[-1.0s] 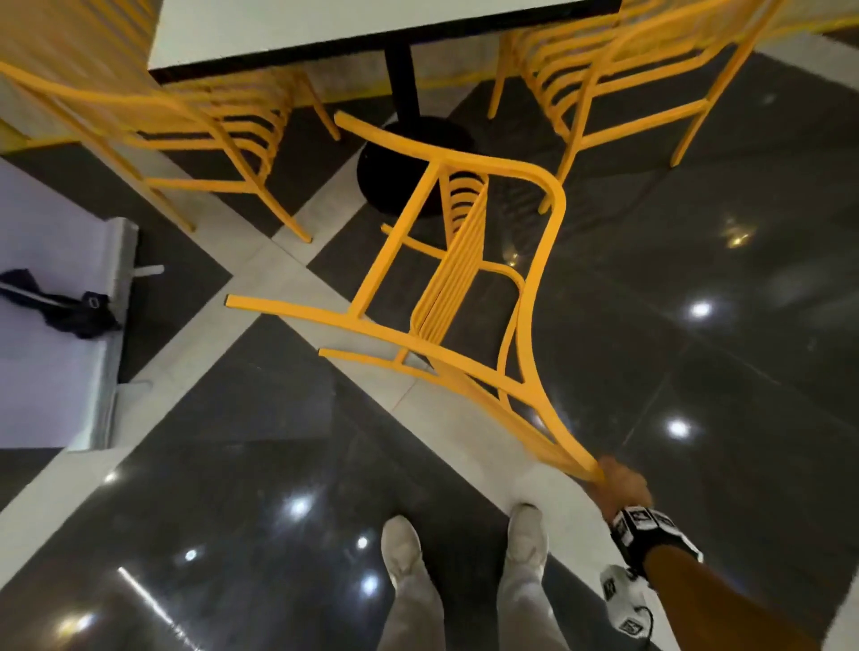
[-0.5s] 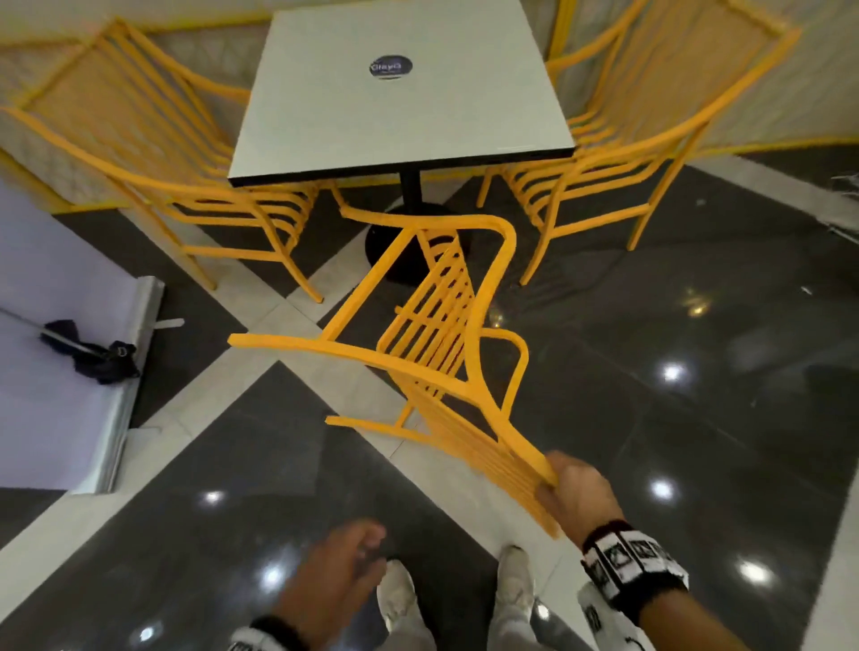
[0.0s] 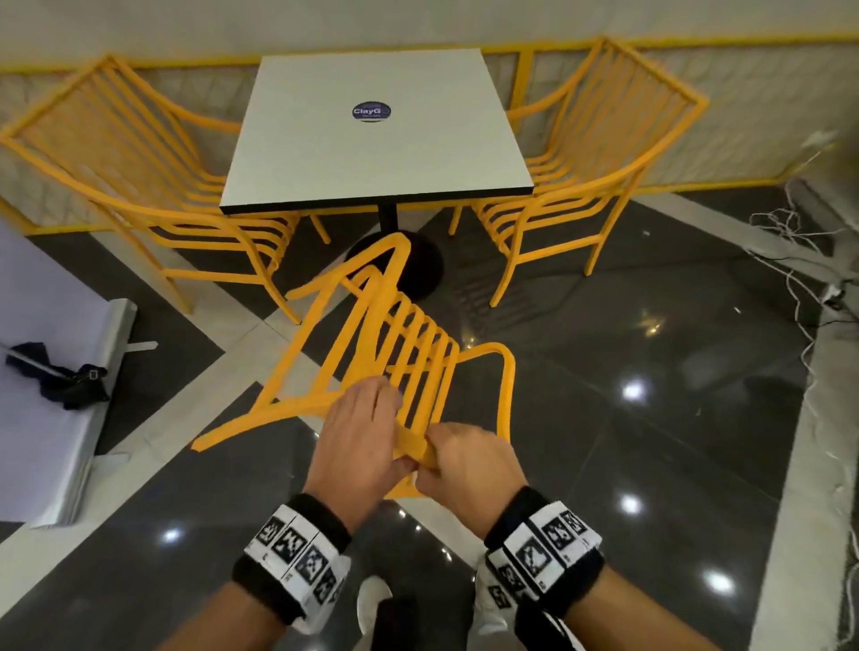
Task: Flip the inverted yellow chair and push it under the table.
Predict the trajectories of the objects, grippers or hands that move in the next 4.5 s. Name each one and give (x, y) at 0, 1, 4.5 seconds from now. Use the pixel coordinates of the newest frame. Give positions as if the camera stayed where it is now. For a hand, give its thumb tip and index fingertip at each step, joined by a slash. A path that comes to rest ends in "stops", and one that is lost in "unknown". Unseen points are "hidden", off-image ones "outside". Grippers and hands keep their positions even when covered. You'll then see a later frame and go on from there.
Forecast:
yellow slatted chair: (396, 369) (373, 383) hidden
left hand: (414, 465)/(402, 423) (250, 449)/(248, 434) unknown
right hand: (420, 464)/(433, 455) (574, 471)/(559, 446) unknown

